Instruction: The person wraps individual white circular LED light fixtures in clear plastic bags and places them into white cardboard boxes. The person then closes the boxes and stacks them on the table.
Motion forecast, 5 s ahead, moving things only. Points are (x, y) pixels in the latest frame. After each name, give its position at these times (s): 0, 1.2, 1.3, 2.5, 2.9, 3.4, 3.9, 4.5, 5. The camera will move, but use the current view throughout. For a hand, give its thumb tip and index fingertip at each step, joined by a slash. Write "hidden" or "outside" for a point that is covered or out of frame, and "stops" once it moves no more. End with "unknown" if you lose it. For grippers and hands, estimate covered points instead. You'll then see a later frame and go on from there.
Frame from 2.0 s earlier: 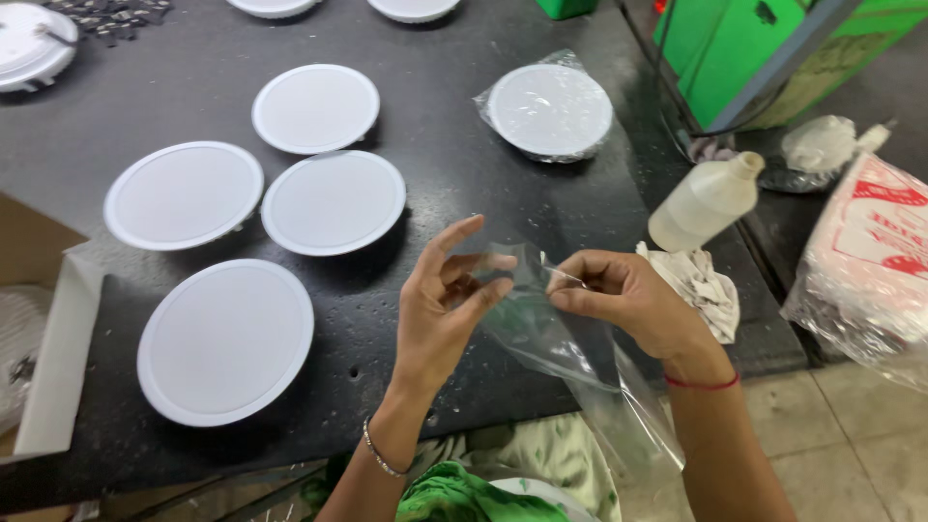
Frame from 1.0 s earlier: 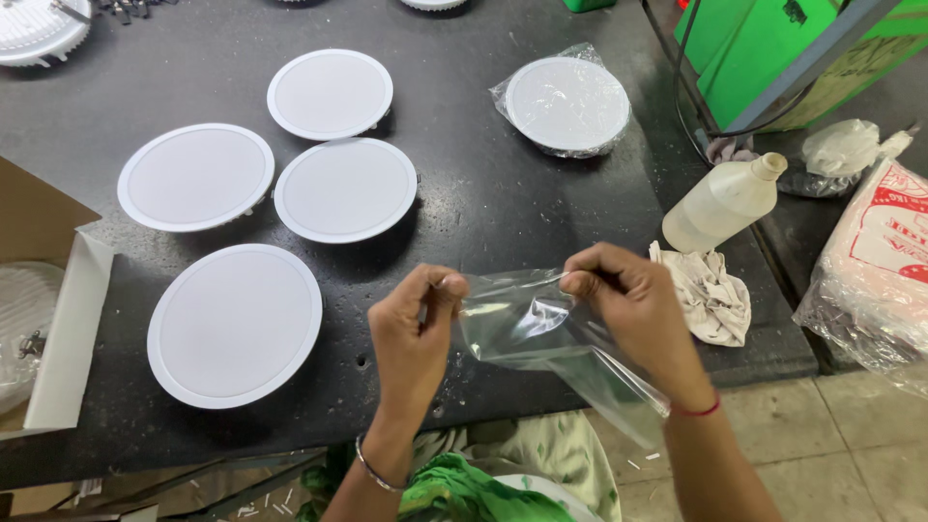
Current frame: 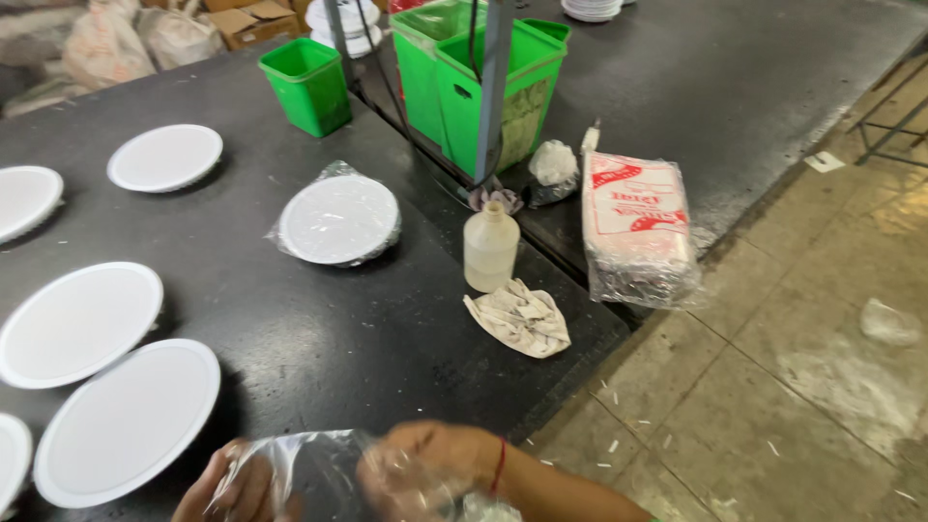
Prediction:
round white LED light fixture: (128, 422) (128, 422) (128, 422) (128, 422) (128, 422) (130, 449) (149, 436) (301, 328) (478, 374)
clear plastic bag: (319, 476) (344, 404) (357, 416) (360, 321) (345, 311) (352, 307) (358, 299) (340, 326) (320, 355)
left hand: (243, 473)/(265, 437) (272, 407)/(252, 381) (266, 424)/(254, 397) (400, 353)/(390, 312) (396, 345)/(393, 339) (421, 360)/(409, 330) (430, 349)/(413, 317) (387, 349)/(387, 337) (376, 356)/(378, 331)
right hand: (386, 506)/(377, 503) (306, 443)/(296, 346) (331, 447)/(313, 349) (437, 407)/(437, 373) (246, 400)/(181, 388) (187, 411)/(162, 411) (235, 457)/(172, 445) (354, 237)/(345, 245) (542, 328)/(525, 322)

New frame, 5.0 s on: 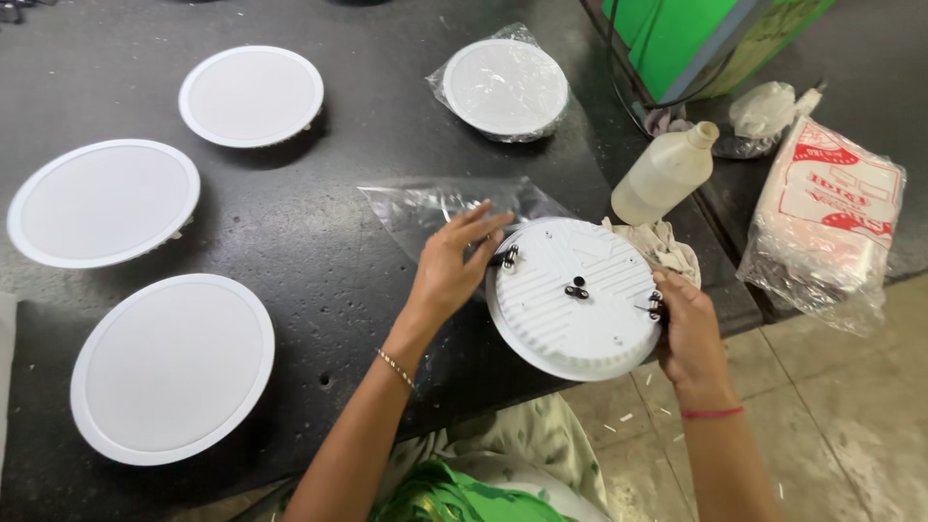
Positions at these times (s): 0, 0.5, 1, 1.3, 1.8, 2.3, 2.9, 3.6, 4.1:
round white LED light fixture: (574, 297) (504, 261) (476, 267) (464, 277) (453, 305) (454, 280) (439, 255) (432, 255) (470, 263)
clear plastic bag: (450, 215) (446, 235) (446, 251) (445, 262) (440, 286) (448, 276) (450, 257) (436, 232) (483, 236)
left hand: (501, 238)/(509, 215) (544, 294)/(553, 265) (549, 315)/(563, 281) (495, 308)/(509, 284) (499, 311)/(519, 289) (519, 409)/(534, 351) (476, 289)/(481, 245) (401, 242)/(387, 217) (449, 219)/(445, 196)
right hand: (659, 282)/(642, 269) (584, 271)/(568, 255) (554, 268)/(538, 258) (539, 274)/(523, 263) (525, 290)/(511, 274) (527, 268)/(513, 260) (526, 245)/(513, 233) (508, 194)/(488, 182) (504, 251)/(489, 205)

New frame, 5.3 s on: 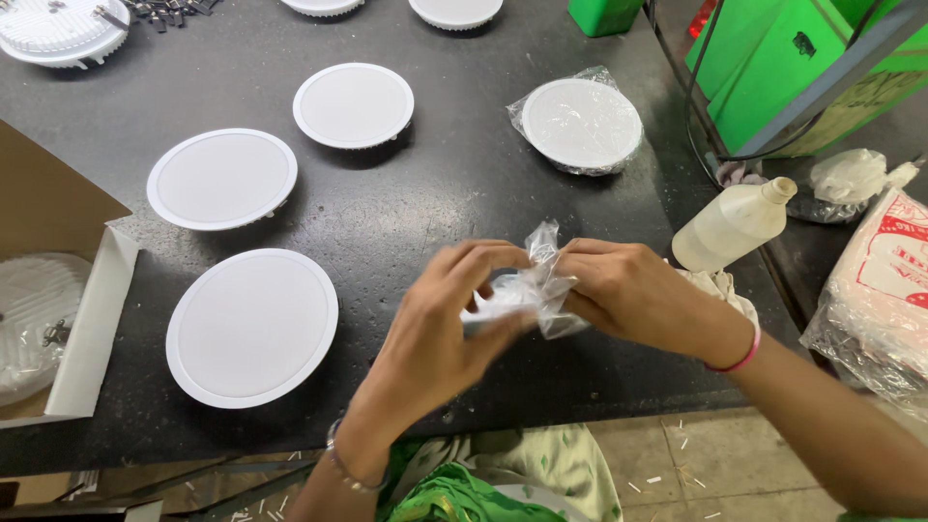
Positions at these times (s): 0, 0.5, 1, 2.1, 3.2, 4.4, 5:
round white LED light fixture: (515, 299) (535, 316) (529, 314) (551, 283) (584, 111) stops
round white LED light fixture: (252, 328) (252, 328) (252, 328) (252, 328) (244, 330) (393, 266) (397, 268)
clear plastic bag: (532, 287) (535, 302) (523, 303) (550, 282) (578, 111) stops
left hand: (535, 326)/(521, 260) (540, 308)/(535, 279) (518, 322)/(524, 302) (534, 304)/(541, 277) (185, 351)/(153, 343) (352, 277)/(335, 256) (789, 426)/(843, 413)
right hand: (561, 305)/(556, 281) (541, 307)/(544, 265) (531, 298)/(539, 265) (566, 281)/(540, 260) (580, 151)/(577, 138) (864, 337)/(875, 324) (864, 330)/(895, 315)

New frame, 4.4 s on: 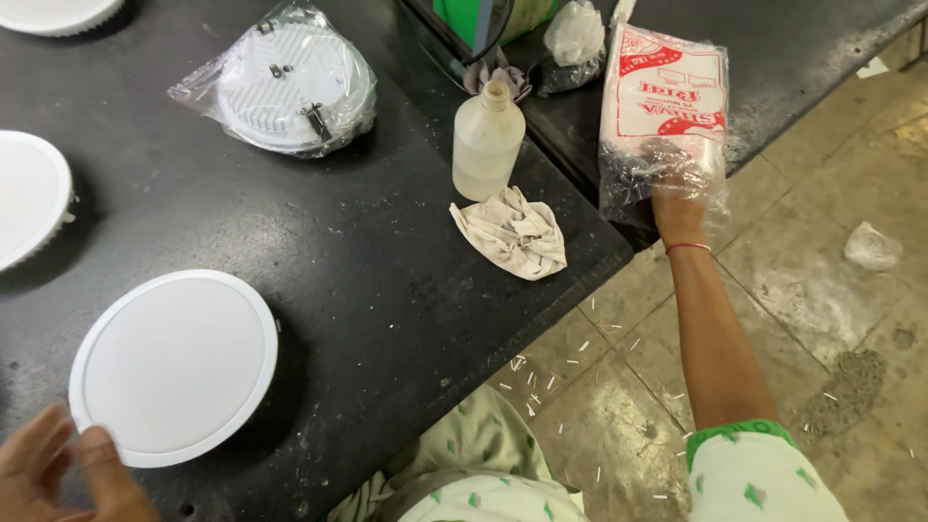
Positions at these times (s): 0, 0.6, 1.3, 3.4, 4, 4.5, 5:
clear plastic bag: hidden hidden hidden (598, 438) (591, 441) (597, 447) (526, 390)
left hand: (108, 425)/(60, 420) (624, 289)/(656, 255) (645, 208)/(659, 165) (607, 222)/(610, 192) (556, 391)/(576, 370) (567, 411)/(561, 385) (431, 306)/(449, 282)
right hand: (657, 167)/(660, 151) (653, 162)/(668, 138) (664, 180)/(675, 164) (530, 367)/(545, 339) (463, 443)/(453, 434) (456, 469)/(448, 445) (509, 472)/(518, 475)

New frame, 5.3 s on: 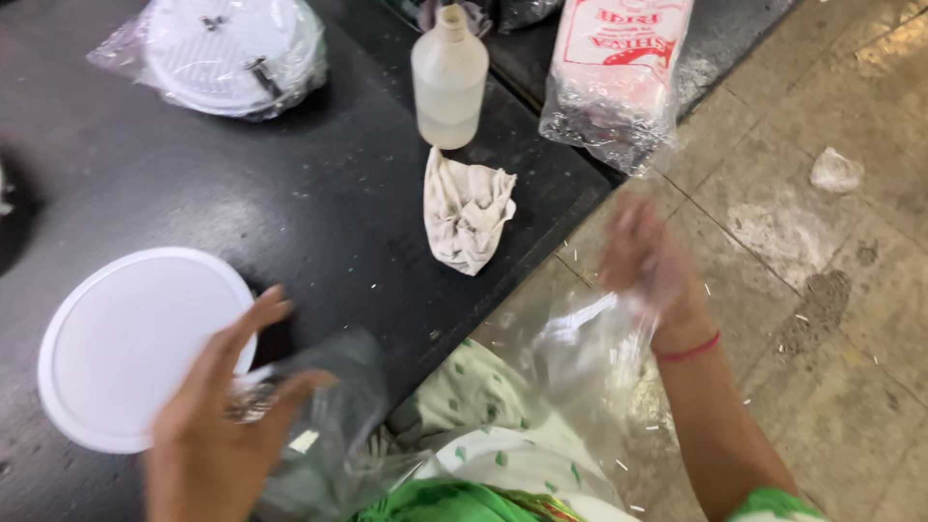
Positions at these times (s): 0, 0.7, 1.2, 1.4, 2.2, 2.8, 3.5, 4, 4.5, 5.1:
clear plastic bag: (597, 362) (193, 260) (226, 448) (207, 521) outside outside outside outside outside (139, 446)
clear plastic bag: (319, 421) (304, 452) outside outside outside outside outside hidden hidden hidden
left hand: (337, 374)/(283, 283) (131, 413)/(161, 388) outside outside outside outside outside outside (51, 505)/(94, 509) (318, 455)/(338, 459)
right hand: (656, 226)/(640, 218) (321, 335)/(289, 282) (170, 297)/(165, 300) (114, 401)/(59, 422) (124, 464)/(127, 453) (121, 516)/(100, 509) (112, 482)/(101, 483) (156, 504)/(196, 494) outside outside

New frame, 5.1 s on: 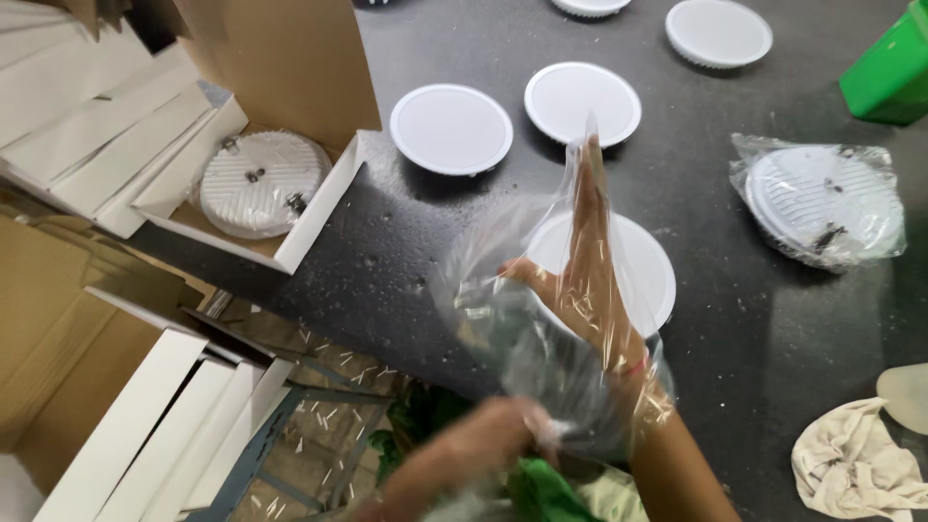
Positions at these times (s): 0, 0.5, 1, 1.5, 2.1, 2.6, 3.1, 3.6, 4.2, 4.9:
round white LED light fixture: (602, 278) (602, 278) (602, 278) (602, 278) (612, 245) (592, 366) (561, 358) (602, 318) (673, 269) (586, 246)
clear plastic bag: (551, 304) (404, 294) (392, 292) (421, 283) (426, 274) (437, 275) (526, 319) (611, 327) (674, 265) (588, 222)
clear plastic bag: hidden (340, 425) (329, 479) (336, 425) (345, 362) (379, 368) (439, 459) (473, 429) (512, 395) (498, 357)
left hand: (539, 419)/(543, 438) (298, 250)/(296, 257) (487, 391)/(441, 285) (451, 318)/(448, 306) (456, 297)/(461, 290) (494, 317)/(529, 275) (597, 398)/(640, 349) (599, 440)/(634, 373) (597, 275)/(606, 234) (579, 203)/(569, 184)
right hand: (502, 306)/(576, 186) (405, 340)/(423, 241) (440, 333)/(445, 249) (493, 361)/(488, 334) (680, 284)/(659, 257) (687, 371)/(661, 364) (645, 370)/(622, 362) (678, 345)/(662, 333) (814, 304)/(788, 287) (640, 226)/(626, 199)

